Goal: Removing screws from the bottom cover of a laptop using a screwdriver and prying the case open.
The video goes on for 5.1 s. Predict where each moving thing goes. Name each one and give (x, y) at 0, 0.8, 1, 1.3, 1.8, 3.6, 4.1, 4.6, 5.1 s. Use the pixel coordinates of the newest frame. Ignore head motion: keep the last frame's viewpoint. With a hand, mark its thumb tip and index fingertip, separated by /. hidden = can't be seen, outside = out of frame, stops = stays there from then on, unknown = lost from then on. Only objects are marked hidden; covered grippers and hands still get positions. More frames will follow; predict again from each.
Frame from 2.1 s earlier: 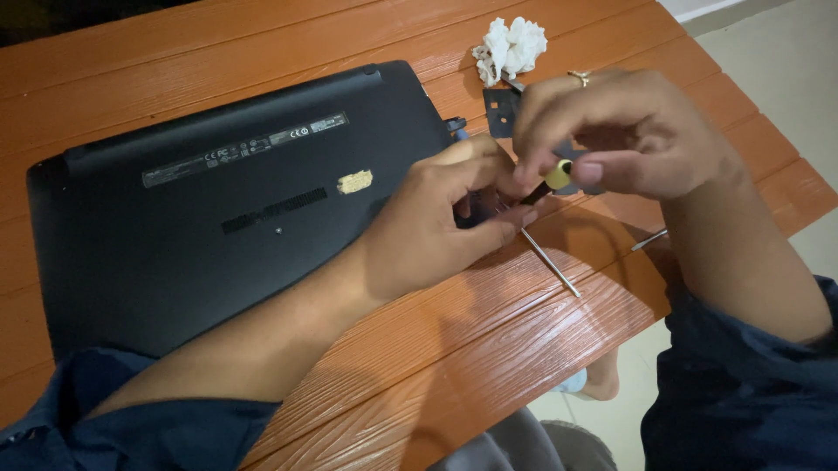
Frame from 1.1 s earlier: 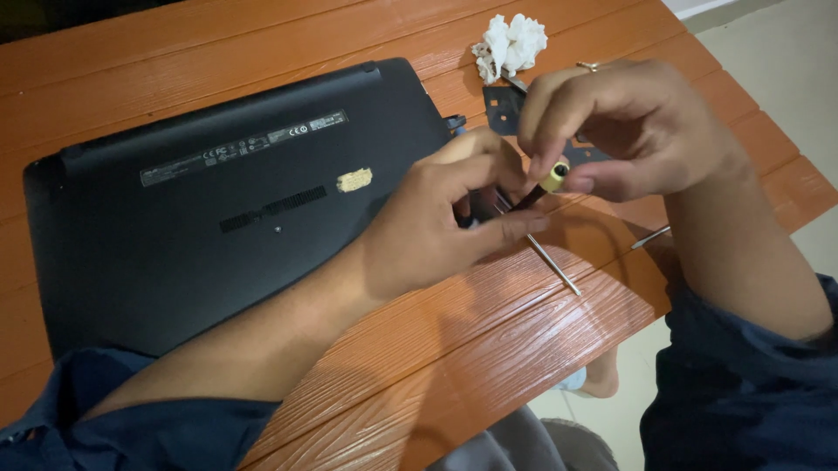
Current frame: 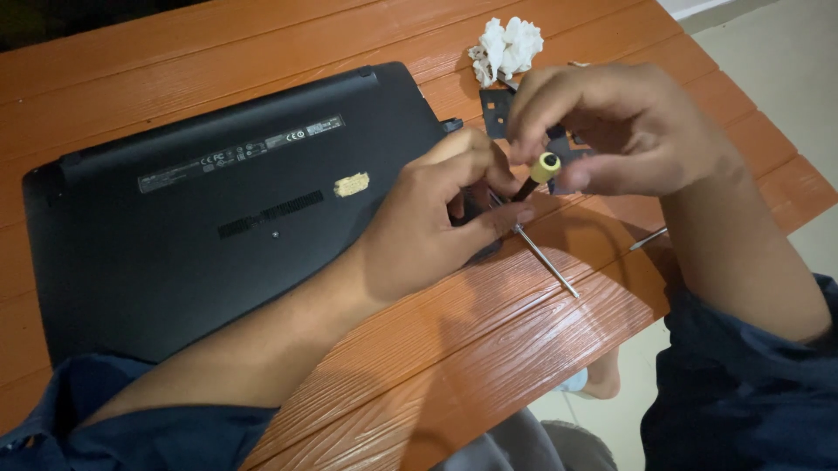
black screwdriver with yellow cap: (530, 186) (528, 188) (531, 189) (528, 189) (523, 176) (482, 359) outside outside (108, 99)
metal tweezers: (512, 88) (512, 88) (512, 88) (512, 88) (512, 88) (501, 113) hidden hidden hidden
left hand: (535, 209)/(516, 204) (535, 212)/(511, 204) (539, 213)/(521, 201) (524, 206)/(535, 186) (526, 206)/(498, 196) (348, 335)/(358, 359) outside outside outside/(9, 115)
right hand: (565, 187)/(524, 155) (551, 184)/(540, 149) (559, 172)/(537, 169) (563, 151)/(539, 168) (542, 165)/(526, 139) (536, 126)/(528, 118) (167, 57)/(160, 41) outside (103, 59)/(105, 72)

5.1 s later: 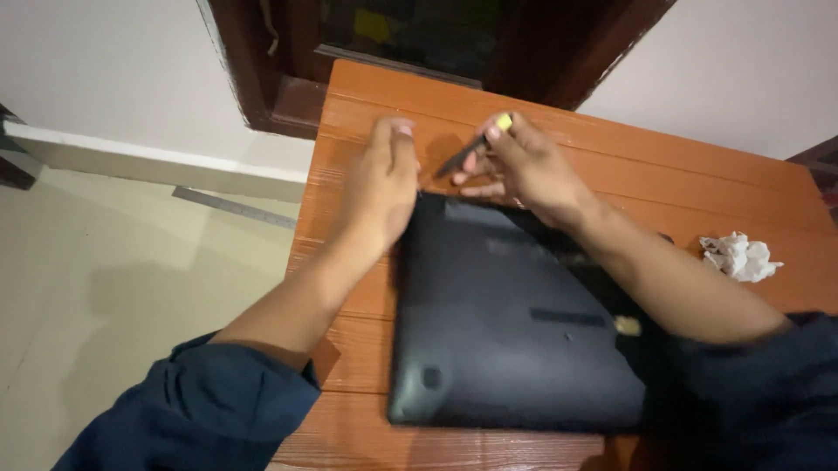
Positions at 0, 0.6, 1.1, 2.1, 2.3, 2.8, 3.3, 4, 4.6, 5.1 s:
black screwdriver with yellow cap: (469, 150) (501, 167) (470, 160) (472, 166) (473, 168) (467, 171) (469, 170) (462, 164) stops
left hand: (403, 129)/(412, 131) (449, 157)/(466, 168) (457, 154)/(474, 171) (455, 194)/(466, 183) (458, 189)/(469, 181) (451, 196)/(449, 193) (459, 189)/(468, 187) (454, 191)/(459, 184) (468, 198)/(446, 186) (468, 192)/(455, 186)
right hand: (492, 131)/(478, 134) (521, 153)/(511, 133) (480, 147)/(492, 111) (488, 150)/(493, 113) (489, 152)/(494, 115) (483, 160)/(484, 123) (479, 156)/(484, 122) (476, 161)/(468, 109) (472, 162)/(469, 119) (478, 159)/(464, 108)

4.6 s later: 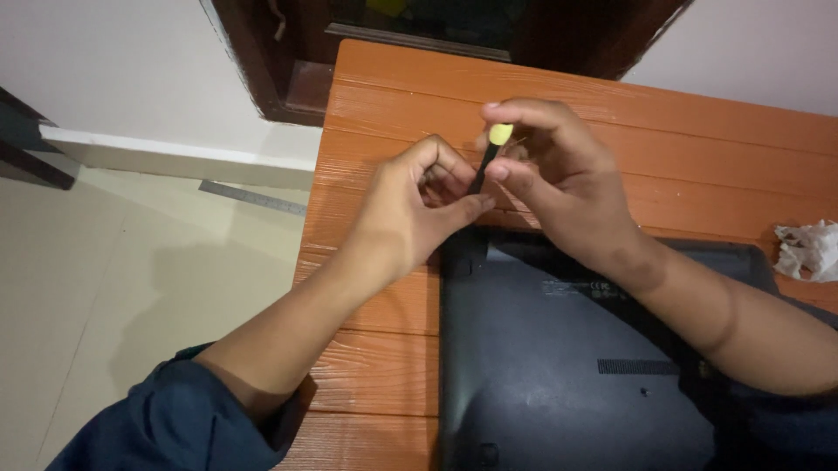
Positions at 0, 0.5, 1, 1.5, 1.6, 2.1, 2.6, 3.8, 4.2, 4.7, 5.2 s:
black screwdriver with yellow cap: (484, 167) (489, 163) (492, 167) (498, 154) (496, 156) (490, 160) stops
left hand: (494, 200)/(467, 188) (493, 194)/(477, 188) (507, 206)/(463, 196) (479, 193)/(491, 175) (479, 194)/(490, 176) (477, 195)/(482, 182) (479, 194)/(489, 179) (478, 194)/(490, 187) (489, 202)/(473, 193) (483, 194)/(483, 199) (496, 206)/(465, 198)
right hand: (496, 165)/(492, 112) (503, 161)/(485, 98) (487, 177)/(483, 172) (502, 161)/(512, 94) (501, 161)/(512, 97) (494, 164)/(507, 107) (495, 162)/(511, 104) (499, 164)/(499, 107) (492, 170)/(499, 103) (508, 161)/(503, 106) (494, 171)/(488, 159)

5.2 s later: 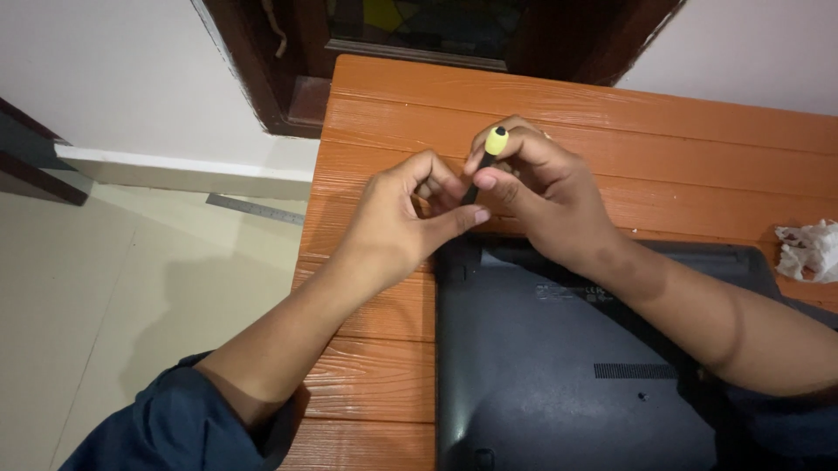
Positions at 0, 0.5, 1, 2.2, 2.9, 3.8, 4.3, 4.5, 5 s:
black screwdriver with yellow cap: (482, 170) (483, 165) (484, 164) (478, 165) (481, 162) (495, 154) outside outside (704, 380)
left hand: (487, 212)/(456, 205) (477, 201)/(471, 200) (470, 200)/(482, 180) (482, 206)/(461, 195) (469, 207)/(462, 195) (454, 248)/(466, 200) (447, 213)/(463, 163) (462, 204)/(474, 154) (764, 311)/(803, 278)
right hand: (482, 178)/(476, 167) (486, 170)/(465, 154) (487, 172)/(451, 172) (480, 174)/(460, 174) (482, 167)/(461, 167) (505, 142)/(483, 143) outside outside (671, 384)/(646, 361)

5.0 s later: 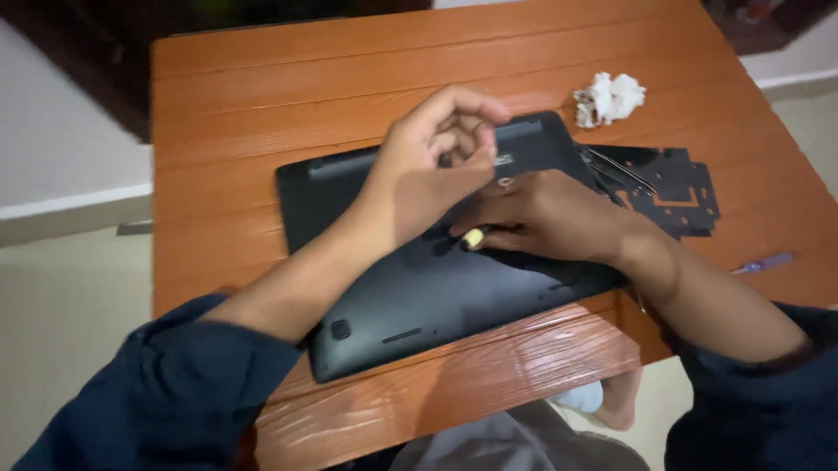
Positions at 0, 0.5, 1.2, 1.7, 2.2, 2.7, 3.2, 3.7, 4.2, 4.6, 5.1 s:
black screwdriver with yellow cap: (498, 233) (532, 199) (524, 182) (529, 183) (617, 117) (681, 112) (682, 119) (679, 121) (683, 120) (689, 87) (671, 256)
left hand: (489, 161)/(500, 125) (461, 170)/(465, 139) (481, 180)/(479, 152) (479, 179)/(472, 138) (484, 185)/(486, 168) (487, 193)/(495, 188) (486, 199)/(501, 201) (503, 241)/(517, 243) (504, 241)/(517, 243) (494, 207)/(518, 209) (494, 230)/(510, 233)
right hand: (475, 245)/(455, 235) (497, 213)/(491, 203) (494, 175)/(493, 165) (492, 180)/(484, 170) (567, 145)/(569, 134) (661, 126)/(674, 115) (665, 137)/(668, 128) (660, 135)/(672, 140) (664, 137)/(667, 130) (651, 110)/(649, 104) (651, 262)/(643, 249)

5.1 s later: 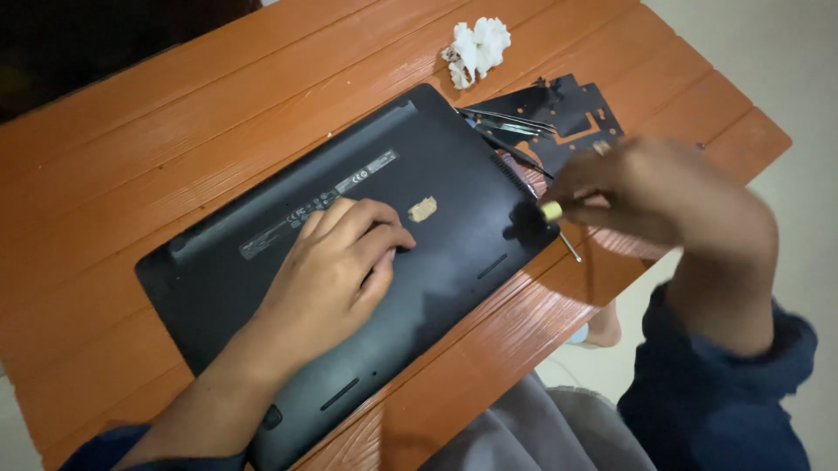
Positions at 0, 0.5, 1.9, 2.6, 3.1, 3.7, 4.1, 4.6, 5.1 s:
black screwdriver with yellow cap: (580, 204) (577, 231) (688, 153) (535, 91) (600, 214) (573, 229) (572, 229) (583, 233) (582, 227)
black laptop: (352, 266) (352, 266) (281, 291) (288, 277) stops
metal tweezers: (507, 120) (507, 120) (507, 120) (489, 121) (611, 213) (576, 223) (575, 225) (584, 241) (581, 236)
left hand: (386, 253)/(405, 249) (388, 255)/(409, 250) (351, 313)/(367, 226) (473, 235)/(479, 218) (488, 263)/(499, 236) stops
right hand: (563, 218)/(553, 205) (573, 231)/(553, 224) (661, 173)/(644, 158) (516, 118)/(521, 124) (578, 236)/(576, 224) (551, 233)/(545, 234) (556, 236)/(547, 245) (551, 247)/(550, 237) (552, 245)/(547, 234)

